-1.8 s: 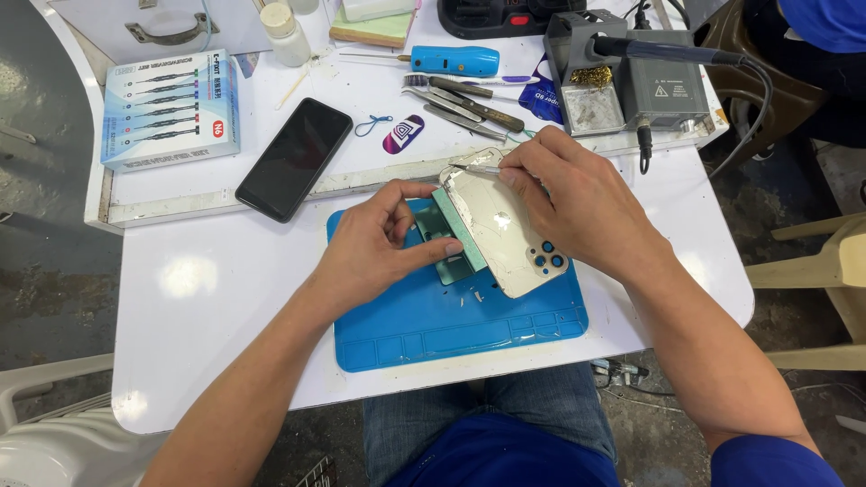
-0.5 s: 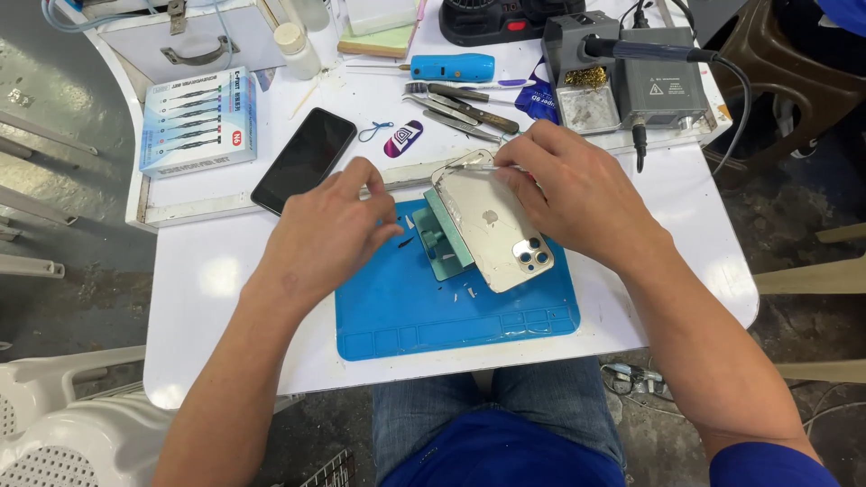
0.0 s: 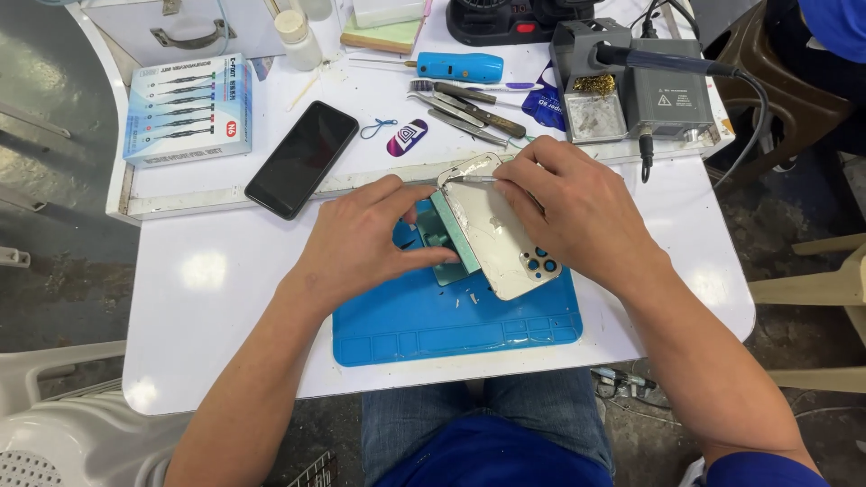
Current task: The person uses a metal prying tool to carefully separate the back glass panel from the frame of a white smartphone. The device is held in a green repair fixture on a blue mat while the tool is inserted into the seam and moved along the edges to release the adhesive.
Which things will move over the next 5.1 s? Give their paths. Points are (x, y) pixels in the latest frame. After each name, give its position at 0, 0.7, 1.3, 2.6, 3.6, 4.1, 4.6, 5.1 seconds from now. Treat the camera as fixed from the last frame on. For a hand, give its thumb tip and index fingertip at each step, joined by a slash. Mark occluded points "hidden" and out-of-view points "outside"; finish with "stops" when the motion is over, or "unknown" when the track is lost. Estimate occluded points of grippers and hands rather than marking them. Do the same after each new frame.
metal prying tool: (482, 179) (480, 180) (479, 178) (479, 176) (481, 174) (480, 173) (499, 157) (515, 162)
right hand: (506, 184)/(501, 181) (508, 184)/(499, 183) (507, 176)/(495, 173) (505, 169)/(495, 170) (506, 174)/(497, 172) (506, 173)/(496, 174) (515, 158)/(506, 154) (529, 165)/(514, 154)

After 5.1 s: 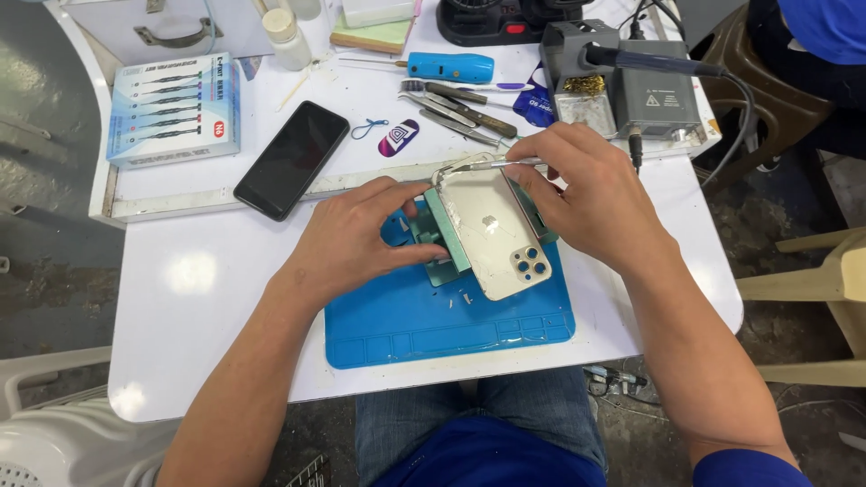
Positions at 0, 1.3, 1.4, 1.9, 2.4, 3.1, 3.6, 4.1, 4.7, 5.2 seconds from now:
metal prying tool: (506, 162) (471, 170) stops
left hand: (445, 253)/(428, 187) (434, 241)/(424, 184) stops
right hand: (520, 165)/(506, 155) (495, 169)/(482, 167) (495, 169)/(481, 168) (503, 166)/(489, 174) (503, 171)/(490, 180) (504, 179)/(486, 184) stops

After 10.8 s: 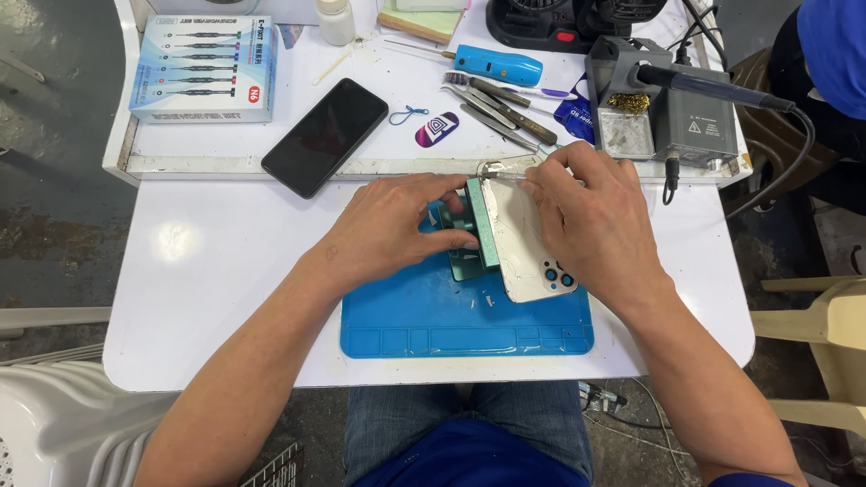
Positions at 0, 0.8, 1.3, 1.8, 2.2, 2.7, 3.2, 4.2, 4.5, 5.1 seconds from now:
metal prying tool: (514, 176) (513, 174) (514, 174) (514, 174) (514, 173) (512, 171) (521, 174) (534, 166) (536, 163) (537, 173)
left hand: (473, 241)/(467, 179) (472, 238)/(468, 180) (473, 239)/(469, 180) (473, 238)/(469, 179) (472, 238)/(471, 178) (472, 239)/(471, 179) (433, 180)/(444, 150) (447, 125)/(438, 129) (447, 119)/(436, 123) (439, 200)/(429, 198)
right hand: (535, 179)/(529, 186) (538, 175)/(528, 181) (540, 174)/(528, 176) (538, 174)/(526, 174) (534, 172)/(524, 173) (535, 170)/(523, 171) (544, 178)/(534, 173) (555, 169)/(551, 164) (560, 167)/(555, 162) (549, 174)/(545, 166)

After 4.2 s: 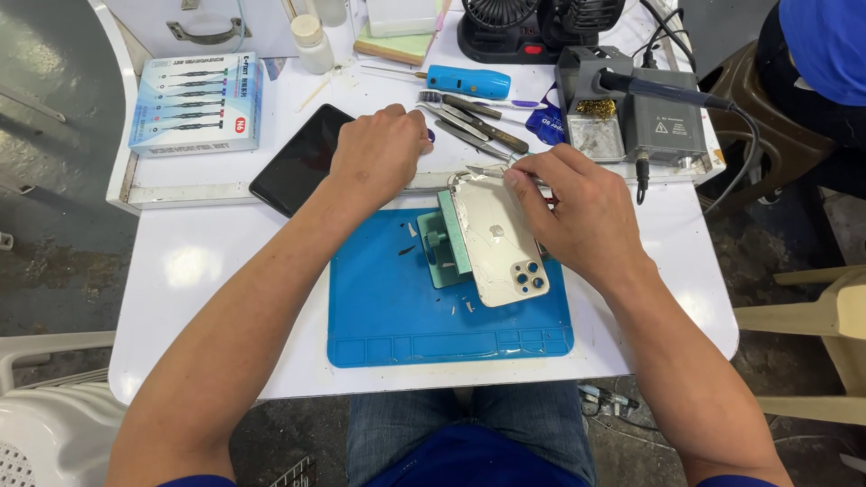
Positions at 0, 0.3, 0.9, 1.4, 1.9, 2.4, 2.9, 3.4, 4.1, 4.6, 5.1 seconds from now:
metal prying tool: (495, 173) (497, 170) (498, 179) (483, 191) (477, 191) (479, 188) (477, 183) stops
left hand: (420, 139)/(413, 143) (417, 133)/(409, 138) (407, 210)/(400, 209) (448, 259)/(433, 188) stops
right hand: (515, 175)/(512, 170) (519, 173)/(516, 168) (509, 180)/(505, 173) (501, 191)/(499, 187) (500, 190)/(500, 187) (499, 190)/(495, 186) (491, 188)/(489, 183) (490, 186)/(489, 190) (490, 185)/(491, 193) stops

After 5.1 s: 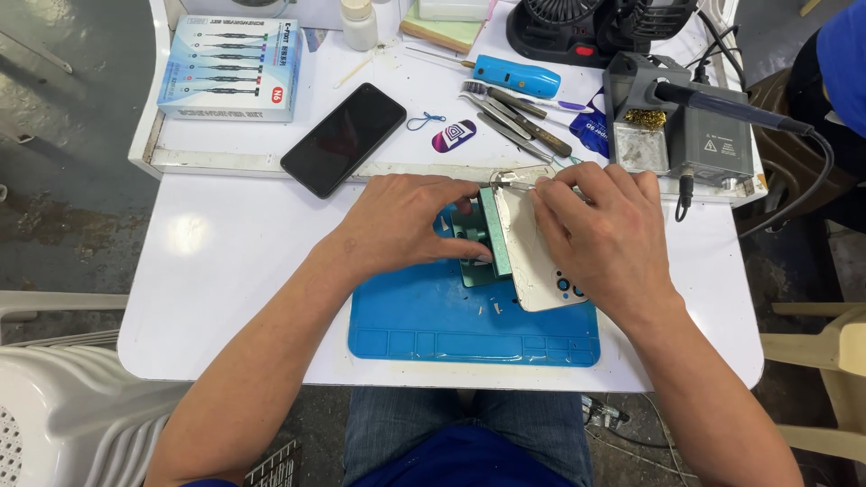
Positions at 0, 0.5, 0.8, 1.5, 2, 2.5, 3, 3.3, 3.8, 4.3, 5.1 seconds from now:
left hand: (490, 256)/(480, 190) (491, 254)/(480, 190) (493, 255)/(482, 189) (492, 252)/(483, 186) (491, 252)/(484, 187) (490, 254)/(483, 189) (489, 232)/(497, 167) (485, 227)/(499, 172) (437, 224)/(440, 226) (495, 263)/(484, 185) (496, 260)/(481, 189)
right hand: (540, 190)/(542, 201) (539, 190)/(541, 200) (541, 186)/(541, 196) (545, 190)/(544, 191) (544, 187)/(543, 196) (540, 187)/(542, 198) (543, 190)/(540, 186) (550, 185)/(545, 180) (552, 192)/(548, 182) (544, 189)/(544, 190) (539, 192)/(543, 194)

